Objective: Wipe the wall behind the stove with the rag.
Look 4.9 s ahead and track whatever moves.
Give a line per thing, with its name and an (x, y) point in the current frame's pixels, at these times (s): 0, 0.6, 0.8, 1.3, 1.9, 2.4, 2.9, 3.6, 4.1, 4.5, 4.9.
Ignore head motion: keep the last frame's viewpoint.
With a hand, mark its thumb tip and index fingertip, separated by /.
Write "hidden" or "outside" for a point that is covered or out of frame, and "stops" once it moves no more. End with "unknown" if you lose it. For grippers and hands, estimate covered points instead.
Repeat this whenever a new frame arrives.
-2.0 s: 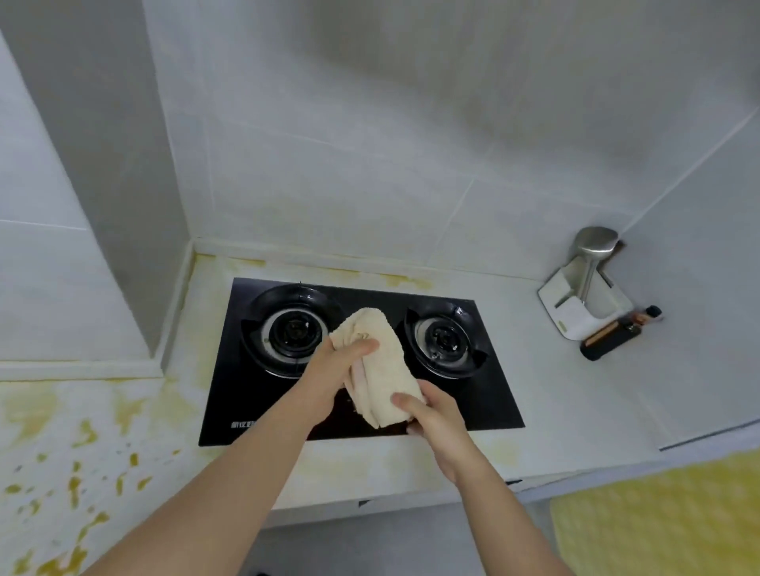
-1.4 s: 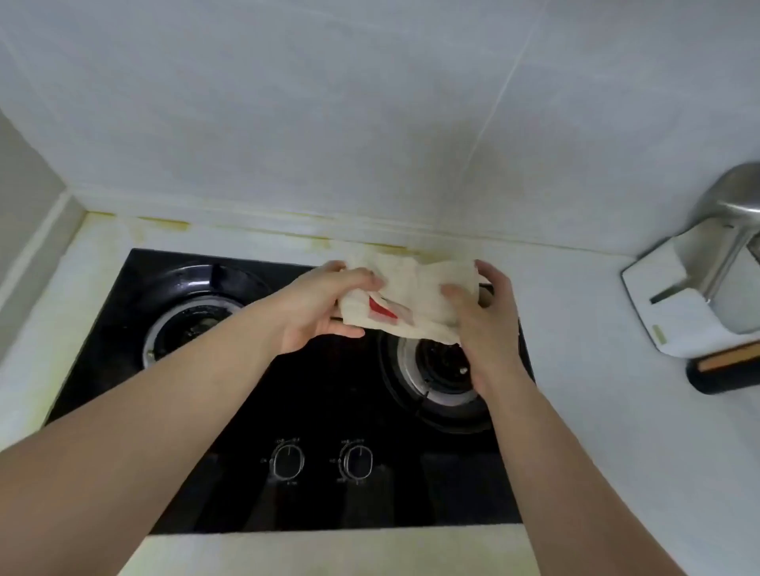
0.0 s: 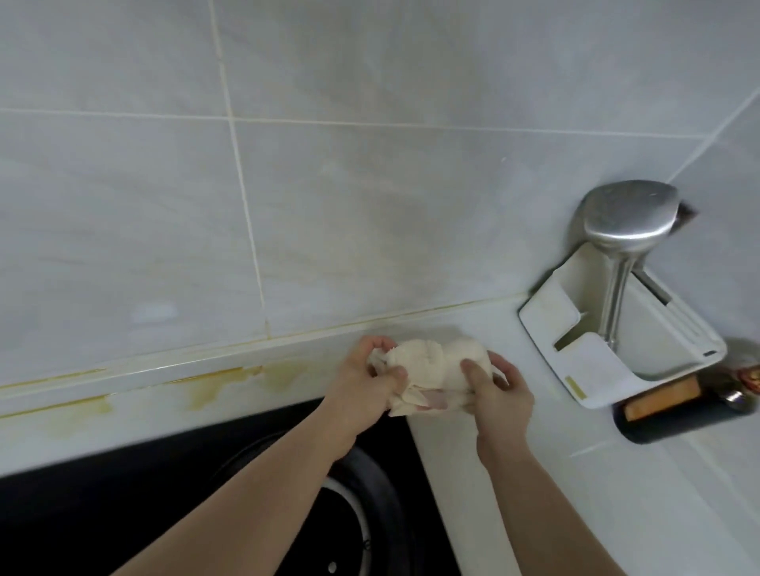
cream cloth rag: (435, 374) (502, 328) (479, 324) (427, 328) (236, 377) outside outside (212, 376) (379, 362) (368, 365) (309, 375)
left hand: (405, 374)/(403, 356) (476, 345)/(469, 327) (460, 333)/(452, 319) (415, 343)/(408, 322) (214, 392)/(206, 371) outside outside (170, 389)/(144, 368) (347, 361)/(347, 343) (345, 366)/(346, 349) (281, 372)/(286, 356)
right hand: (464, 363)/(479, 355) (511, 311)/(544, 305) (495, 301)/(503, 301) (440, 309)/(442, 324) (276, 339)/(280, 349) (59, 380)/(77, 382) outside (233, 367)/(283, 348) (399, 374)/(423, 339) (381, 360)/(399, 366) (327, 361)/(347, 365)

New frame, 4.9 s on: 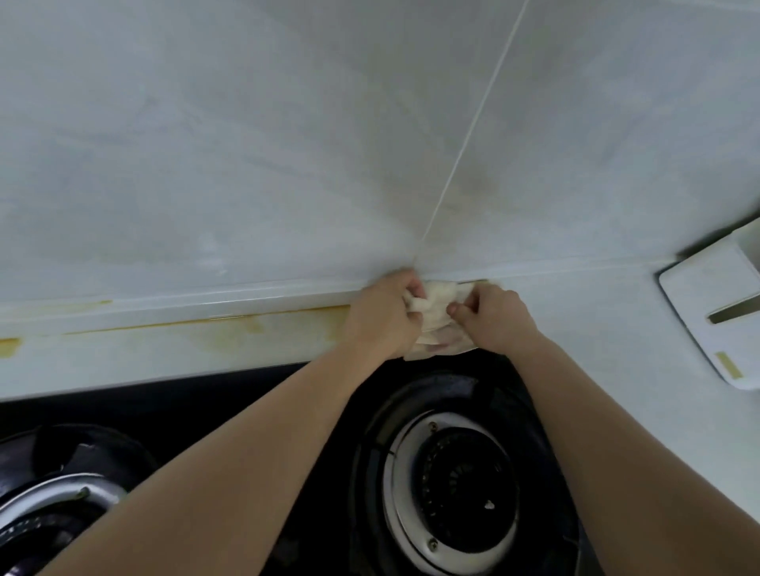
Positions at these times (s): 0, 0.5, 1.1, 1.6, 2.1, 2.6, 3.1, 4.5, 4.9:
cream cloth rag: (438, 318) (241, 347) outside outside (272, 356) (378, 329) (379, 329) outside outside
left hand: (415, 312)/(422, 295) (219, 349)/(217, 328) outside outside (221, 355)/(224, 322) (347, 363)/(363, 319) (339, 353)/(368, 299) outside/(0, 340) outside
right hand: (452, 306)/(473, 313) (271, 324)/(302, 321) (24, 352)/(53, 343) outside/(56, 290) (316, 327)/(339, 310) (406, 318)/(422, 301) (378, 367)/(394, 308) (4, 323)/(16, 312) outside

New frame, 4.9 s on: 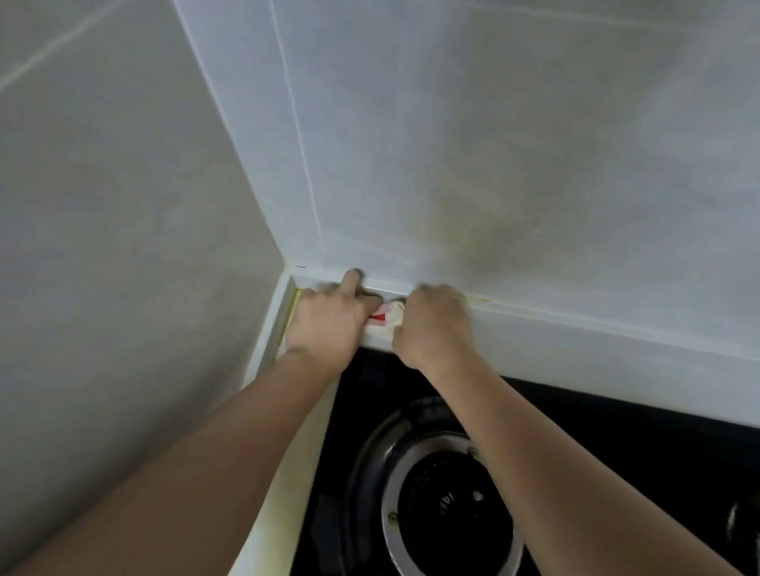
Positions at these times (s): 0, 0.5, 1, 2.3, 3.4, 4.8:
cream cloth rag: (384, 322) (320, 306) (333, 319) (507, 322) (331, 317) (293, 329)
left hand: (352, 318)/(378, 297) (307, 292)/(309, 279) (308, 308)/(319, 284) (469, 342)/(508, 293) (306, 375)/(318, 313) (301, 386)/(293, 321)
right hand: (402, 326)/(414, 304) (348, 309)/(340, 300) (362, 318)/(358, 299) (509, 338)/(523, 297) (353, 329)/(338, 279) (320, 318)/(303, 292)

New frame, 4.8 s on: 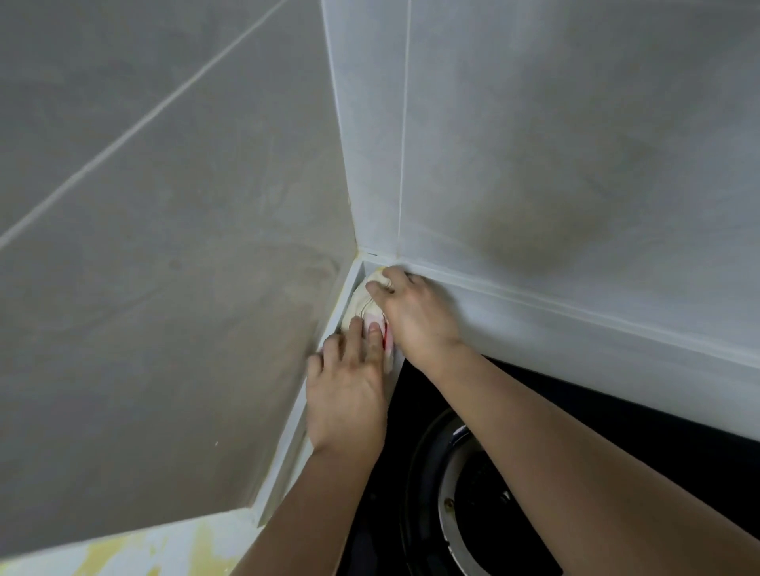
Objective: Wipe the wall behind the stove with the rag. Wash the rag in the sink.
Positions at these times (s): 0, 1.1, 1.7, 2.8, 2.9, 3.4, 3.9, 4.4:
cream cloth rag: (368, 314) (342, 376) (308, 485) (328, 419) (320, 457) outside outside hidden
left hand: (372, 368)/(372, 305) (361, 466)/(362, 393) outside/(328, 537) (335, 502)/(349, 432) (322, 548)/(339, 472) outside outside unknown
right hand: (392, 307)/(377, 280) (360, 387)/(367, 337) (332, 481)/(305, 434) (361, 423)/(341, 374) (350, 459)/(329, 408) outside outside unknown

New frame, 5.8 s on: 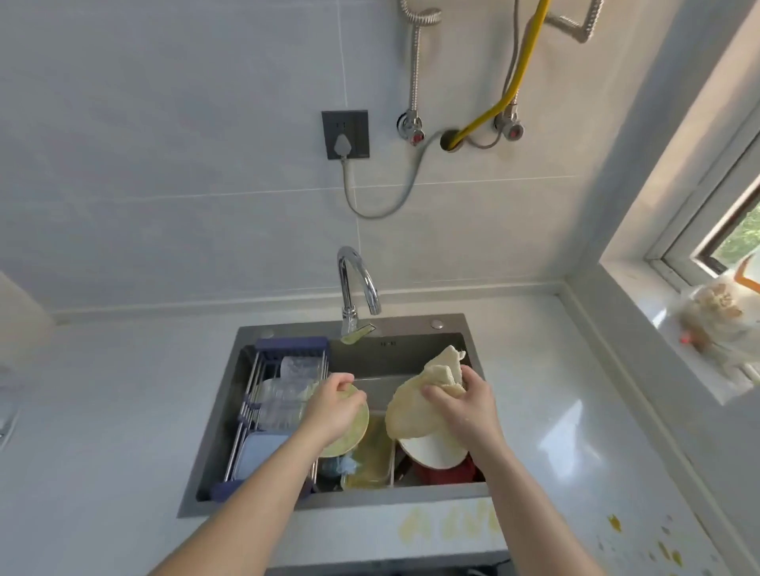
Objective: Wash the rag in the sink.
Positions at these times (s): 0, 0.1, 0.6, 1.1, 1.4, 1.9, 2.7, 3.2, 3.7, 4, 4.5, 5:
cream cloth rag: (423, 398) (410, 382) (386, 339) (374, 342) (364, 337) (367, 355) (370, 355) (372, 356) (383, 360) (386, 359) (382, 345) (366, 353)
chrome faucet lever: (357, 334) (357, 334) (355, 312) (347, 323) stops
left hand: (361, 397)/(356, 381) (353, 379)/(347, 362) (350, 331)/(363, 305) (356, 359)/(355, 318) (380, 344)/(358, 309) (371, 328)/(371, 324) (362, 345)/(373, 330) (361, 329)/(368, 328) (382, 320)/(376, 333) (400, 319)/(383, 331) (363, 312)/(367, 334) (350, 328)/(364, 342)
right hand: (424, 390)/(433, 382) (411, 368)/(420, 361) (388, 338)/(395, 332) (375, 340)/(382, 335) (356, 334)/(365, 310) (369, 319)/(360, 329) (368, 318)/(367, 335) (383, 307)/(369, 336) (390, 336)/(387, 328) (394, 333)/(390, 328) (406, 332)/(412, 336) (379, 322)/(388, 333)

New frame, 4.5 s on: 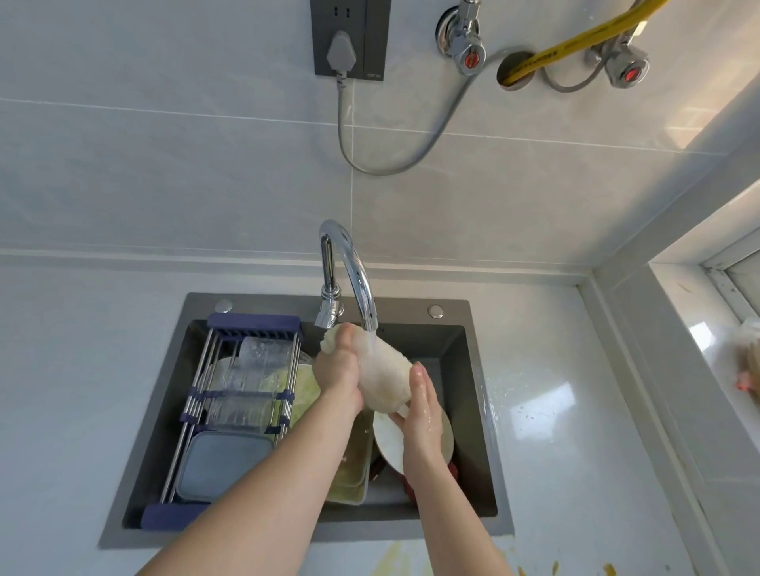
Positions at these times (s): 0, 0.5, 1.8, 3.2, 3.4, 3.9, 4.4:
cream cloth rag: (376, 371) (352, 377) (362, 366) (384, 365) (378, 366) (357, 366) (363, 395)
left hand: (354, 320)/(357, 345) (334, 341)/(352, 356) (383, 395)/(359, 351) (379, 390)/(378, 369) (380, 395)/(381, 375) (372, 392)/(361, 383) (382, 394)/(370, 378)
right hand: (413, 367)/(416, 359) (376, 340)/(384, 346) (365, 348)/(381, 319) (402, 330)/(400, 334) (388, 330)/(398, 324) (338, 346)/(361, 353) (359, 337)/(379, 354)

